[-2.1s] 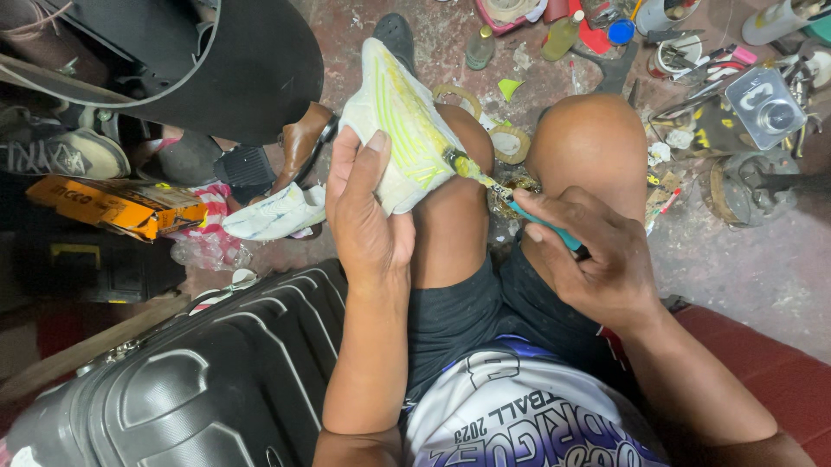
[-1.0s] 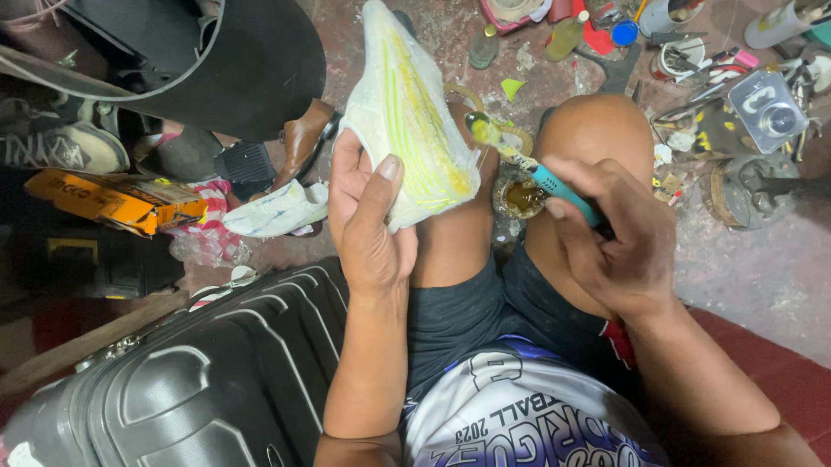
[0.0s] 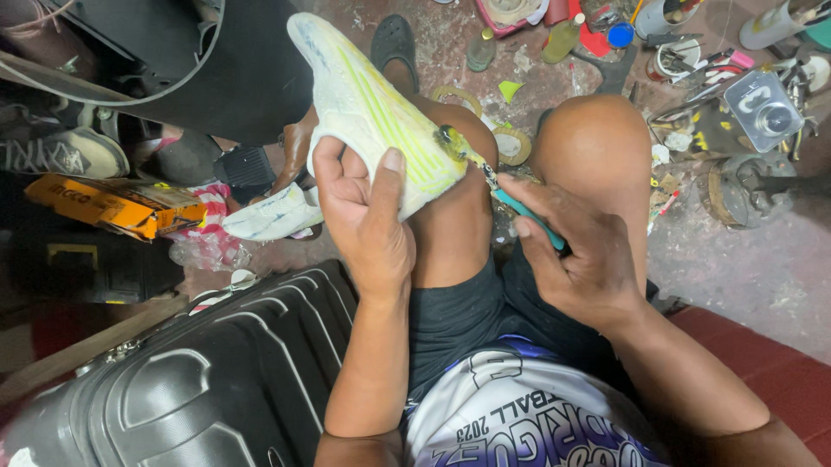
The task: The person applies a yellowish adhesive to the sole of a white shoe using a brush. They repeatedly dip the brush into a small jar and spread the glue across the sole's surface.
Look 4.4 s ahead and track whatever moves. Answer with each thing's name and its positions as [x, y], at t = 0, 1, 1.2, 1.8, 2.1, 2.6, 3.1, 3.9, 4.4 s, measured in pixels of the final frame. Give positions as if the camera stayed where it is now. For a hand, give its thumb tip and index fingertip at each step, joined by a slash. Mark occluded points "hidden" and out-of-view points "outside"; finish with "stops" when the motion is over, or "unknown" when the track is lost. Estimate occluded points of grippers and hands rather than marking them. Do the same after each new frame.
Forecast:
white shoe with neon stripes: [377, 119] [397, 124] [395, 112] [319, 145] [310, 150] [323, 154] [322, 133] [360, 141] [364, 151]
teal-handled glue brush: [500, 189] [493, 205] [485, 214] [640, 190] [551, 194] [600, 209] [631, 238] [514, 195] [507, 205]
left hand: [393, 158]/[356, 118] [354, 153]/[366, 102] [348, 169]/[359, 102] [336, 193]/[310, 131] [323, 196]/[305, 171] [338, 194]/[279, 136] [351, 204]/[277, 146] [398, 221]/[342, 157] [392, 209]/[319, 139]
right hand: [518, 222]/[507, 180] [518, 233]/[502, 197] [515, 236]/[491, 198] [671, 203]/[647, 158] [578, 222]/[588, 216] [646, 222]/[620, 208] [679, 258]/[648, 232] [540, 227]/[525, 184] [530, 236]/[517, 193]

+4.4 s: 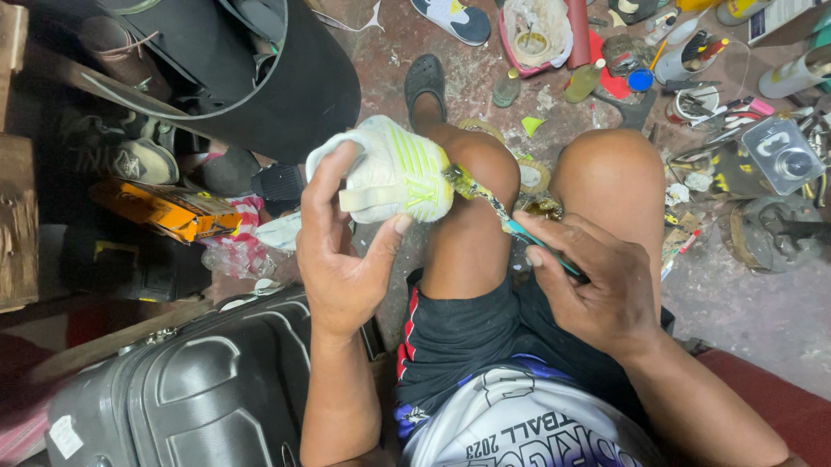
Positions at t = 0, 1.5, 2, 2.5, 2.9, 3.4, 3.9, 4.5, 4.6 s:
white shoe with neon stripes: [386, 169] [420, 213] [440, 236] [446, 249] [423, 223] [309, 174] [329, 171] [413, 244] [431, 232]
teal-handled glue brush: [512, 223] [527, 228] [534, 264] [517, 266] [551, 259] [590, 222] [578, 216] [655, 251] [675, 248]
left hand: [407, 222]/[348, 156] [405, 168]/[359, 89] [379, 173]/[377, 107] [379, 188]/[392, 120] [356, 184]/[339, 110] [317, 231]/[119, 179] [333, 213]/[199, 156] [347, 193]/[257, 120] [370, 190]/[287, 116]
right hand: [532, 253]/[520, 212] [542, 255]/[539, 224] [549, 285]/[544, 251] [534, 271]/[527, 246] [582, 286]/[565, 250] [611, 249]/[629, 242] [609, 226]/[602, 215] [694, 282]/[670, 249] [715, 291]/[696, 254]

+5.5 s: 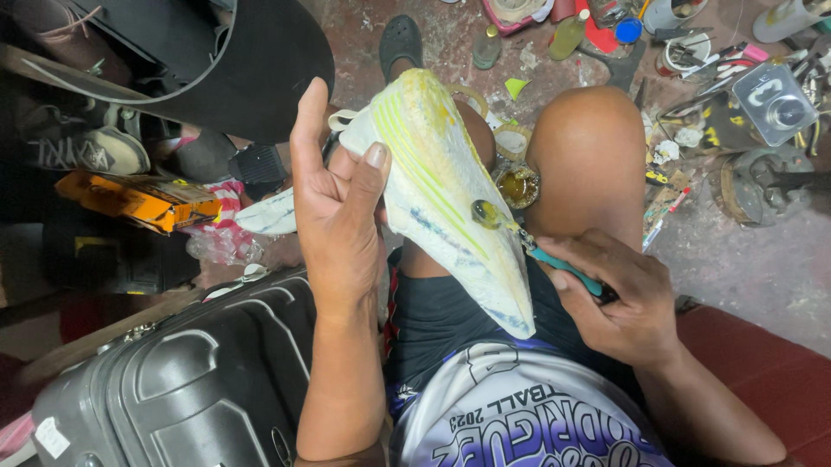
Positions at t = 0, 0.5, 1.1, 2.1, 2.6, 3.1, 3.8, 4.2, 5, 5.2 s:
white shoe with neon stripes: [441, 192] [459, 200] [460, 203] [471, 195] [469, 194] [468, 191] [464, 195] [406, 169] [415, 193] [398, 178]
teal-handled glue brush: [535, 250] [531, 233] [528, 212] [549, 231] [549, 215] [562, 213] [641, 226] [601, 175] [503, 214] [507, 221]
left hand: [380, 150]/[317, 81] [399, 159]/[345, 95] [410, 172]/[356, 108] [415, 161]/[360, 97] [427, 176]/[362, 107] [444, 205]/[363, 129] [464, 259]/[364, 215] [408, 244]/[219, 133] [365, 188]/[252, 83] [354, 176]/[237, 77]
right hand: [556, 272]/[548, 240] [547, 253]/[543, 221] [544, 233]/[543, 202] [560, 252]/[565, 223] [567, 238]/[572, 210] [578, 236]/[588, 209] [655, 250]/[675, 208] [617, 211]/[630, 165] [531, 240]/[511, 202] [537, 249]/[516, 211]

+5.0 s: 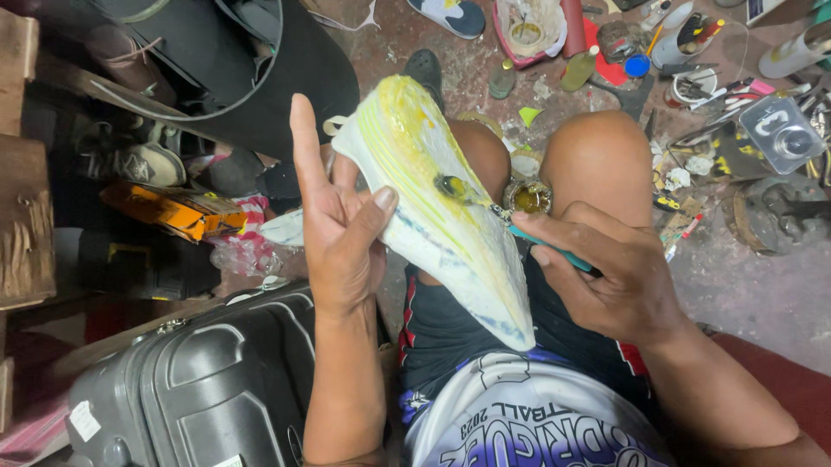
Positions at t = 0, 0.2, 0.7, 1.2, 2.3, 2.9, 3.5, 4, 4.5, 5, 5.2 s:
white shoe with neon stripes: [435, 205] [420, 191] [393, 168] [256, 177] [336, 206] [365, 193] [350, 193] [375, 194] [383, 195] [397, 198] [406, 202]
teal-handled glue brush: [515, 227] [519, 234] [536, 251] [546, 199] [622, 265] [623, 246] [546, 259] [531, 256] [521, 246] [510, 239] [507, 238]
left hand: [392, 198]/[295, 105] [381, 187]/[282, 99] [360, 171]/[249, 105] [266, 219]/[113, 228] [279, 214]/[168, 169] [321, 214]/[230, 160] [341, 239]/[216, 193] [365, 238]/[247, 184] [378, 240]/[263, 183] [386, 240]/[278, 173] [391, 241]/[295, 164]
right hand: [541, 252]/[523, 216] [547, 262]/[527, 225] [568, 274]/[553, 239] [588, 223]/[589, 219] [669, 274]/[649, 243] [637, 272]/[623, 241] [567, 276]/[564, 251] [552, 275]/[550, 247] [537, 266]/[532, 236] [532, 261]/[520, 229] [532, 257]/[516, 226]

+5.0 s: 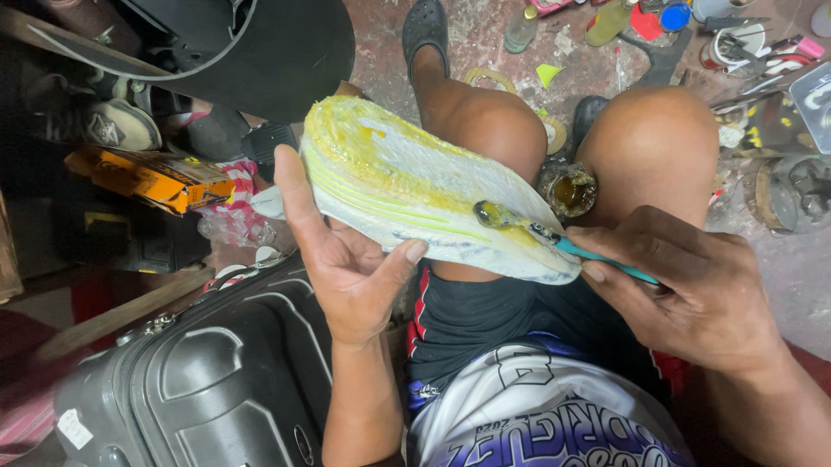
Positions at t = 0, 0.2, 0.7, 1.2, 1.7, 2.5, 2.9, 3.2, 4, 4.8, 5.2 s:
white shoe with neon stripes: [431, 192] [443, 199] [476, 230] [481, 241] [485, 244] [453, 211] [460, 217] [454, 216] [434, 192] [409, 174] [402, 168]
teal-handled glue brush: [564, 244] [559, 242] [550, 237] [542, 228] [534, 216] [557, 237] [543, 225] [540, 230] [552, 239] [559, 241] [562, 241]
left hand: [420, 244]/[284, 158] [427, 247]/[304, 146] [437, 257]/[354, 132] [445, 265]/[369, 134] [456, 274]/[387, 138] [424, 243]/[337, 118] [437, 251]/[354, 124] [431, 245]/[350, 128] [415, 228]/[316, 118] [384, 206]/[272, 121] [366, 196]/[267, 122]
right hand: [586, 269]/[578, 235] [587, 265]/[575, 231] [585, 263]/[572, 231] [579, 255]/[565, 221] [567, 238]/[554, 203] [585, 258]/[576, 226] [569, 247]/[561, 214] [570, 253]/[561, 221] [585, 269]/[575, 233] [584, 268]/[582, 234] [589, 270]/[588, 238]

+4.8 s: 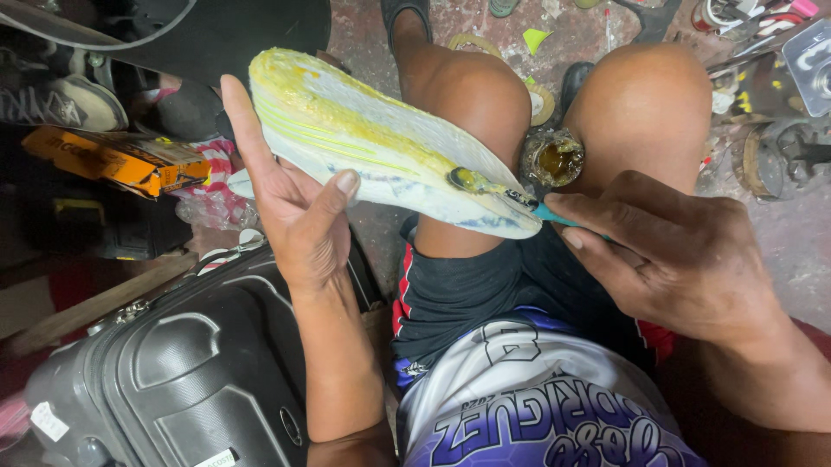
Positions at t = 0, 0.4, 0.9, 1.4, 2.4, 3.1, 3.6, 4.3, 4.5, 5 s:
white shoe with neon stripes: [383, 145] [377, 140] [324, 163] [307, 169] [372, 142] [338, 133] [365, 131] [396, 138] stops
teal-handled glue brush: [540, 210] [544, 210] [678, 187] [585, 168] [605, 223] [679, 197] [740, 262] [597, 232] [591, 229] [569, 217]
left hand: [357, 179]/[234, 91] [339, 170]/[230, 93] [276, 198]/[183, 138] [244, 205]/[214, 174] [334, 185]/[262, 122] [306, 188]/[207, 118] [332, 185]/[241, 113] [368, 189]/[281, 115] [375, 191]/[291, 121] [388, 203]/[306, 140]
right hand: [567, 237]/[563, 201] [572, 239]/[570, 205] [709, 218]/[702, 171] [612, 187]/[623, 171] [640, 240]/[633, 208] [723, 229]/[703, 193] [740, 275]/[707, 248] [630, 255]/[620, 220] [623, 251]/[612, 213] [594, 239]/[587, 202]

